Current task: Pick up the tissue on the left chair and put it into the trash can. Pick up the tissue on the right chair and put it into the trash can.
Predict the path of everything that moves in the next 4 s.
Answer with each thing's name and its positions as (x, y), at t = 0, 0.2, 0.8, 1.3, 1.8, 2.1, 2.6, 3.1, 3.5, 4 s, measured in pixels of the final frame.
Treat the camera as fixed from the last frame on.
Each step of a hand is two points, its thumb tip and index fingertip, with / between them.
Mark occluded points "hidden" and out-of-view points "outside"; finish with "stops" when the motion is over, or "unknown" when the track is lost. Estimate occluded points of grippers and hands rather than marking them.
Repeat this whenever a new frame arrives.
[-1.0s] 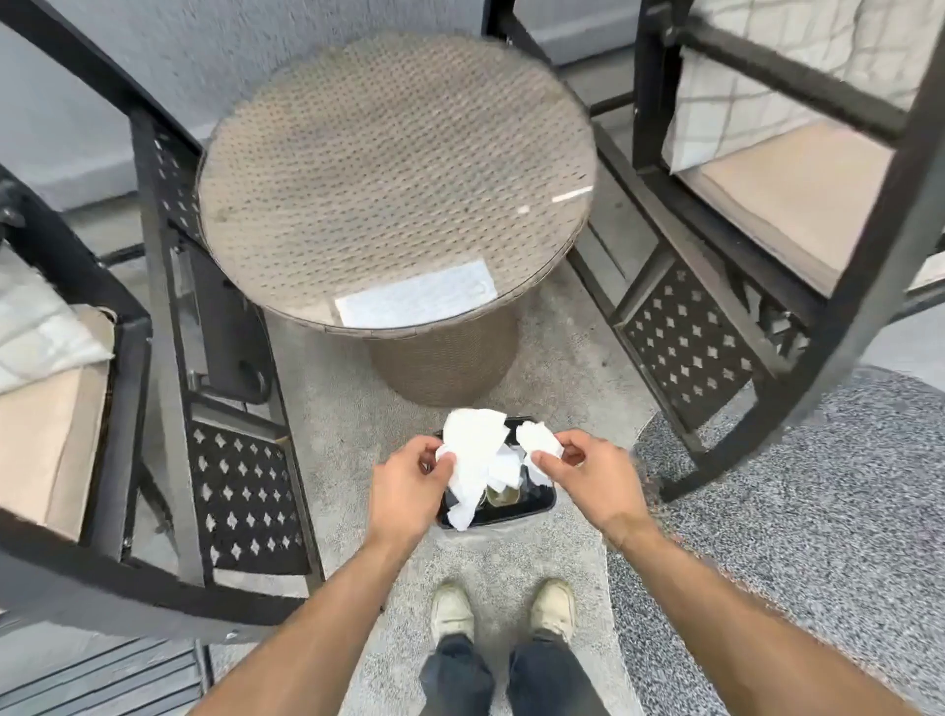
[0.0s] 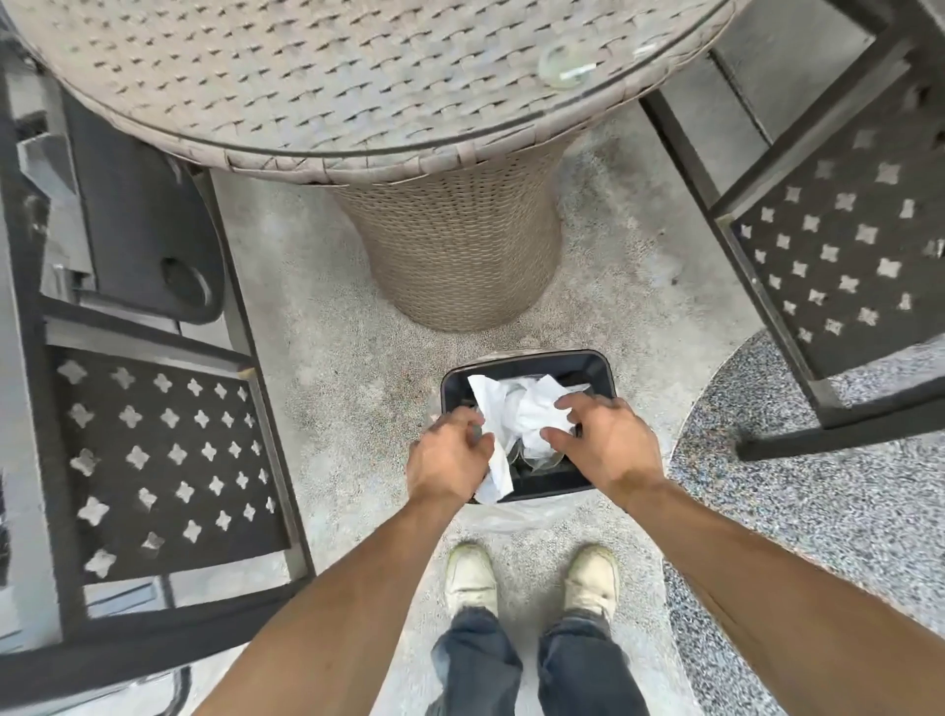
left hand: (489, 435)/(487, 423) (496, 420)/(487, 400) unknown
right hand: (547, 424)/(559, 398) (559, 412)/(573, 378) unknown

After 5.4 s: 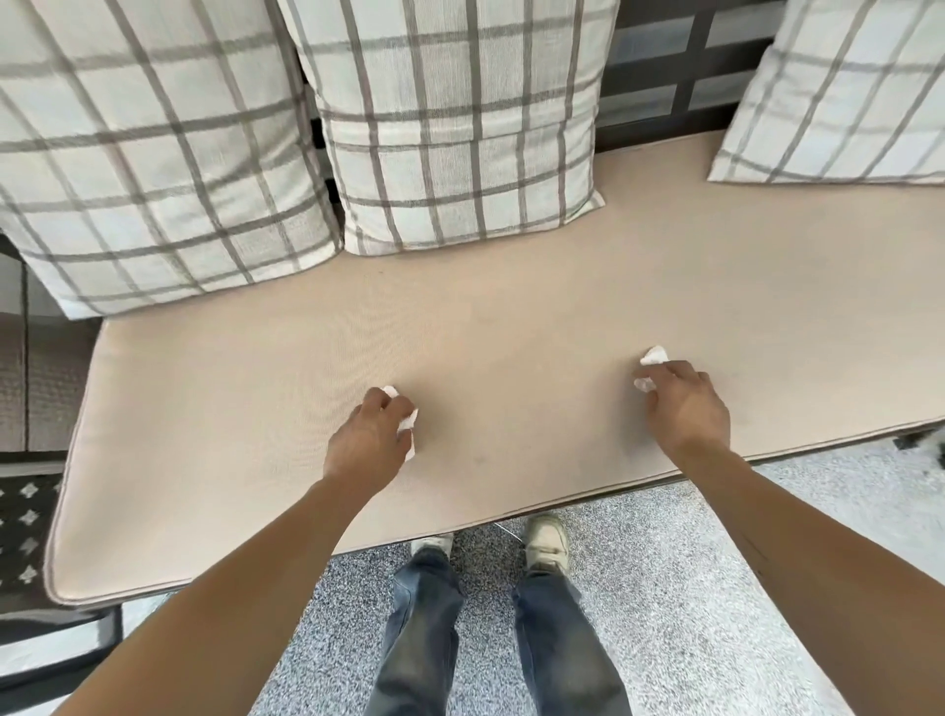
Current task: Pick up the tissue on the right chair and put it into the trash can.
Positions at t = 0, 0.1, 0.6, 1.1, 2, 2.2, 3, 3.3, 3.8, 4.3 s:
small white tissue: (402, 419) (402, 426) (318, 345) outside hidden hidden hidden hidden hidden outside
small wadded white tissue: (650, 368) (633, 380) (502, 322) hidden hidden hidden hidden hidden hidden outside
left hand: (402, 426)/(407, 409) (394, 424)/(408, 413) (310, 348)/(316, 327) outside unknown
right hand: (654, 393)/(640, 376) (642, 397)/(624, 385) (491, 334)/(488, 318) (36, 242)/outside unknown

